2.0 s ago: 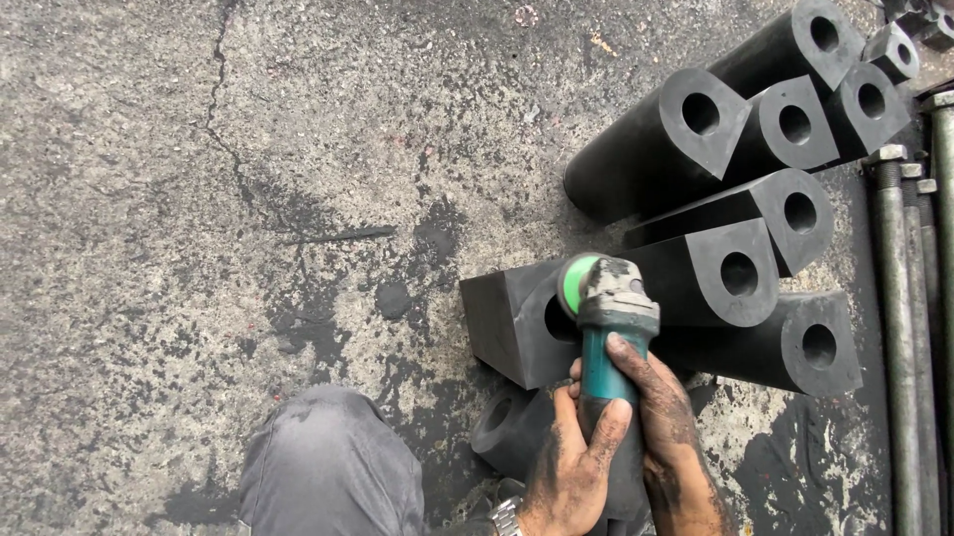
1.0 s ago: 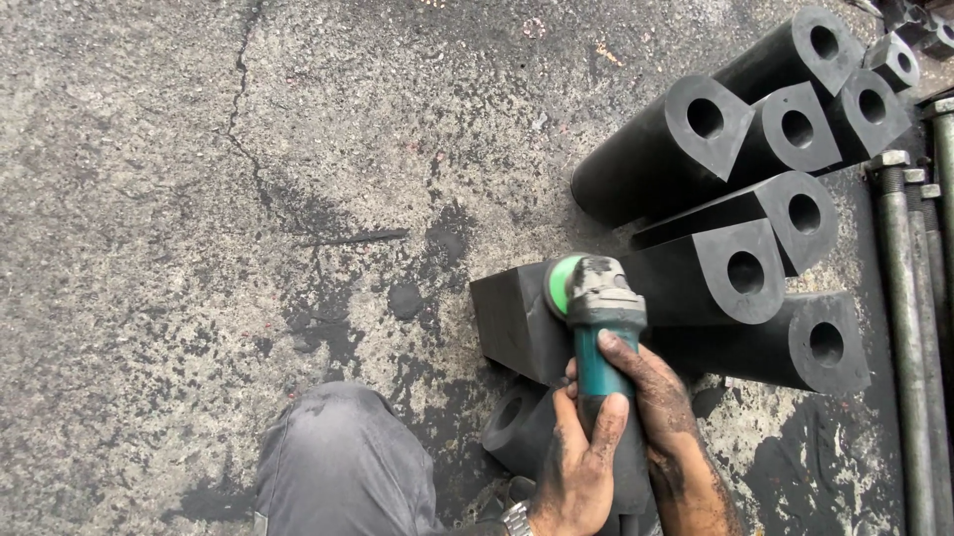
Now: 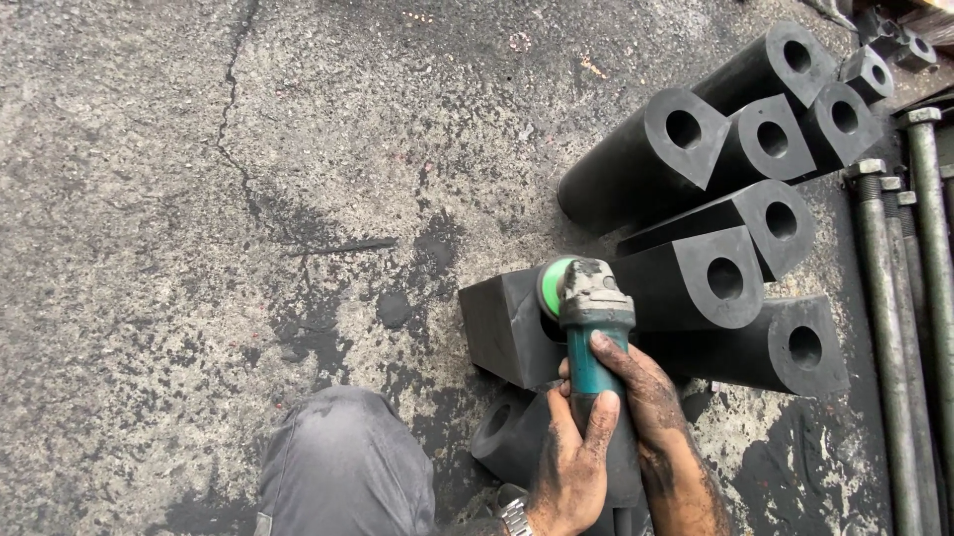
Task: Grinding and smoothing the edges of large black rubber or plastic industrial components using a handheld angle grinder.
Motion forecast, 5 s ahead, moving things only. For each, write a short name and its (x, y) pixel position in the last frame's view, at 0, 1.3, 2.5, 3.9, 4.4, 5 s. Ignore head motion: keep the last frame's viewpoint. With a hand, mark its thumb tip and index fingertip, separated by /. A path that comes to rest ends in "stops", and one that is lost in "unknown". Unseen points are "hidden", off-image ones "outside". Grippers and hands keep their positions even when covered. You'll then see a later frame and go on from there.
teal angle grinder with green disc: (596, 351) (588, 357) (591, 356) (601, 360) (580, 361) (575, 389)
left hand: (612, 393)/(589, 390) (608, 402)/(582, 390) (599, 402)/(572, 385) (610, 401)/(581, 390) (601, 412)/(579, 399) (590, 438)/(566, 417)
right hand: (604, 336)/(582, 351) (591, 345)/(573, 362) (590, 342)/(570, 357) (601, 348)/(582, 366) (581, 356)/(565, 362) (569, 384)/(557, 390)

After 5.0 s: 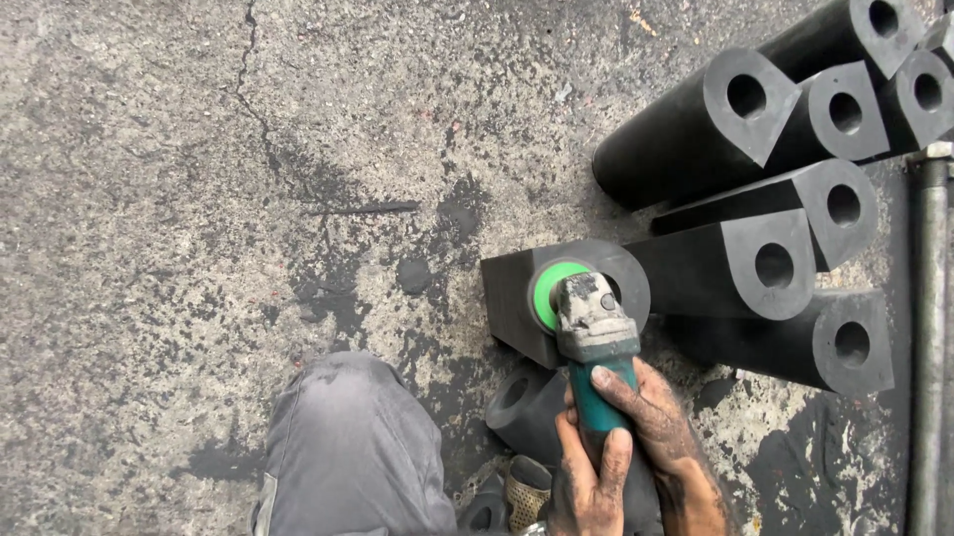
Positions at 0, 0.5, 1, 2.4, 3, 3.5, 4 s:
teal angle grinder with green disc: (604, 375) (607, 373) (616, 396) (608, 361) (612, 359) (698, 402) (644, 368)
left hand: (618, 428)/(589, 401) (621, 428)/(591, 397) (626, 445)/(591, 413) (628, 414)/(600, 392) (628, 410)/(598, 384) (695, 469)/(644, 425) (661, 429)/(622, 402)
right hand: (600, 371)/(584, 374) (603, 371)/(589, 373) (615, 385)/(597, 393) (609, 353)/(592, 359) (610, 349)/(593, 360) (724, 394)/(676, 379) (648, 350)/(624, 356)

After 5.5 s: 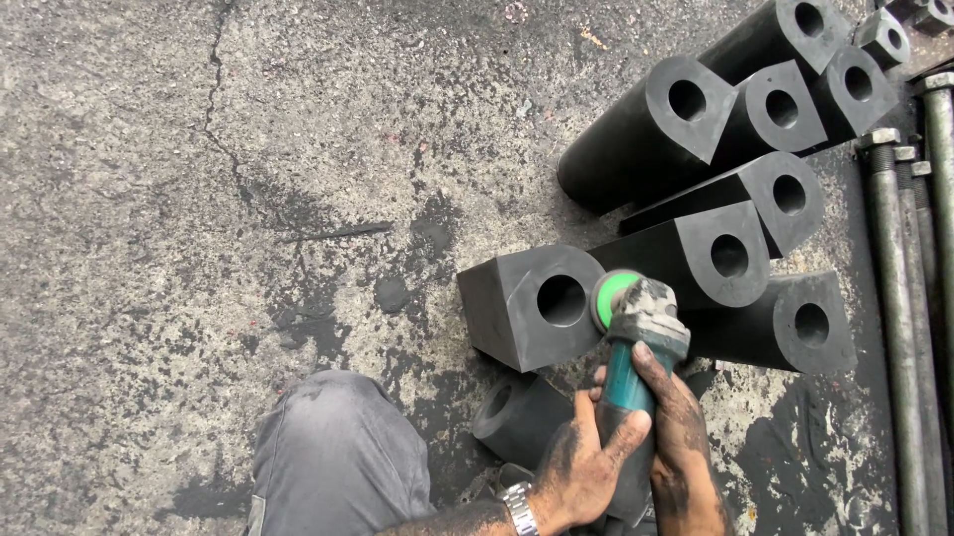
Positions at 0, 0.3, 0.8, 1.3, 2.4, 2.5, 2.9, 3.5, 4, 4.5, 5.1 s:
teal angle grinder with green disc: (634, 368) (623, 337) (594, 357) (585, 355) (577, 362) (574, 362) (577, 373) (583, 383) (568, 359) (578, 369) (564, 351)
left hand: (644, 412)/(607, 402) (632, 384)/(600, 378) (609, 405)/(582, 392) (603, 408)/(580, 393) (595, 413)/(569, 391) (593, 414)/(572, 395) (597, 425)/(568, 401) (599, 436)/(566, 409) (592, 410)/(559, 388) (592, 413)/(566, 392) (587, 403)/(566, 382)
right hand: (641, 347)/(620, 352) (631, 319)/(610, 328) (590, 343)/(575, 360) (579, 344)/(567, 358) (568, 351)/(560, 363) (565, 355)/(558, 367) (566, 365)/(559, 376) (568, 375)/(561, 384) (560, 348)/(552, 359) (567, 353)/(558, 363) (557, 339)/(550, 353)

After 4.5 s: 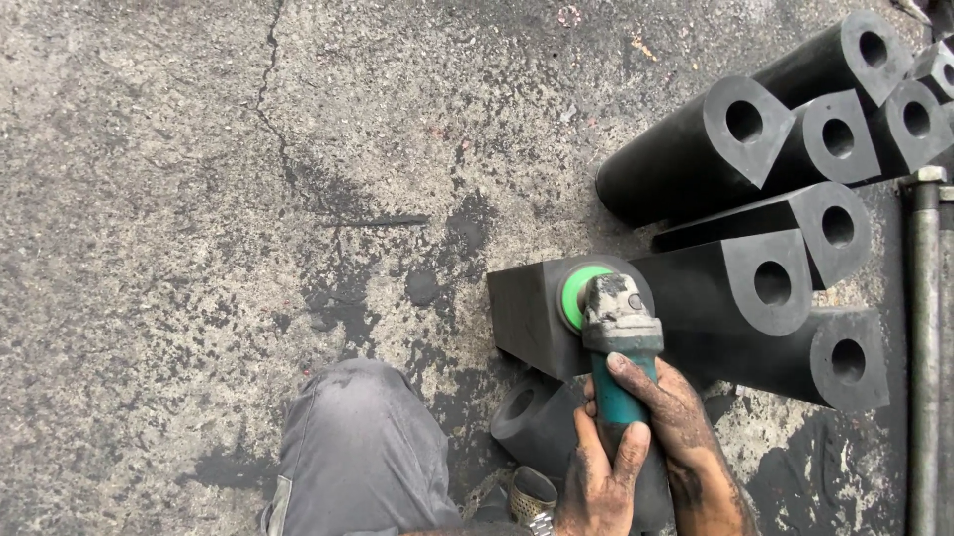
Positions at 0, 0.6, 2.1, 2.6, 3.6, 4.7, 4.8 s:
teal angle grinder with green disc: (623, 374) (612, 354) (739, 496) (736, 512) (728, 523) (739, 530) (729, 526)
black D-shaped rubber block with bore: (549, 316) (549, 316) (549, 316) (551, 280) (628, 197) (614, 194) (614, 194)
black D-shaped rubber block with bore: (544, 430) (544, 430) (544, 430) (544, 430) (544, 430) (623, 394) (617, 373)
left hand: (637, 419)/(605, 396) (635, 407)/(607, 386) (615, 429)/(626, 379) (580, 309)/(560, 272) (652, 234)/(662, 200) (630, 425)/(577, 380) (613, 420)/(578, 370)
right hand: (615, 356)/(601, 367) (606, 340)/(594, 355) (771, 495)/(728, 466) (762, 509)/(720, 482) (757, 526)/(714, 496) outside/(725, 495) (767, 532)/(723, 486)

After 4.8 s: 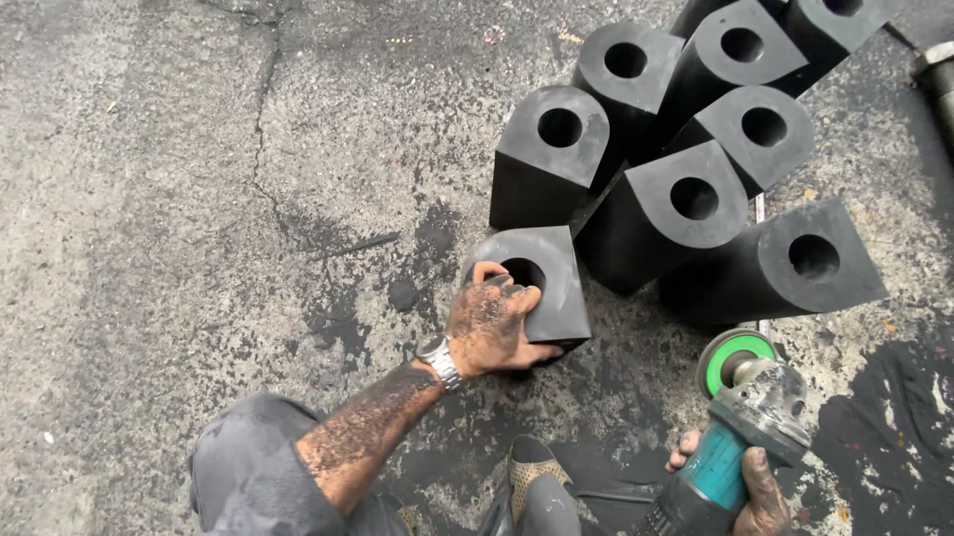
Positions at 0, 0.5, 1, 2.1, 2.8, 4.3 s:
teal angle grinder with green disc: (727, 450) (636, 411) (606, 396) (596, 368) (593, 335) (604, 316)
black D-shaped rubber block with bore: (528, 301) (449, 280) (433, 275) stops
left hand: (558, 353)/(518, 315) (426, 328)/(447, 296) (437, 348)/(432, 300) (674, 435)/(673, 388) (659, 440)/(653, 369) (681, 424)/(674, 365)
right hand: (758, 445)/(723, 413) (626, 429)/(625, 409) (572, 423)/(614, 403) (561, 388)/(588, 315) (560, 363)/(594, 297) (571, 344)/(605, 280)

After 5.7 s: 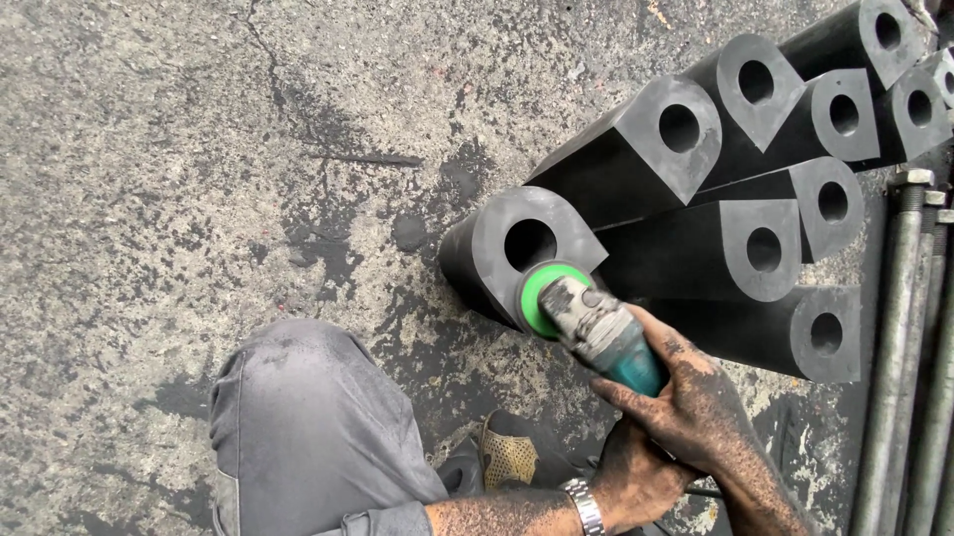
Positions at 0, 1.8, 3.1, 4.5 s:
teal angle grinder with green disc: (626, 360) (632, 382) (649, 356) (710, 373)
left hand: (712, 462)/(694, 420) outside/(689, 515) (711, 481)/(695, 451) (671, 439)/(641, 421)
right hand: (596, 383)/(630, 300) (593, 404)/(625, 318) (601, 384)/(646, 309) (684, 368)/(728, 332)

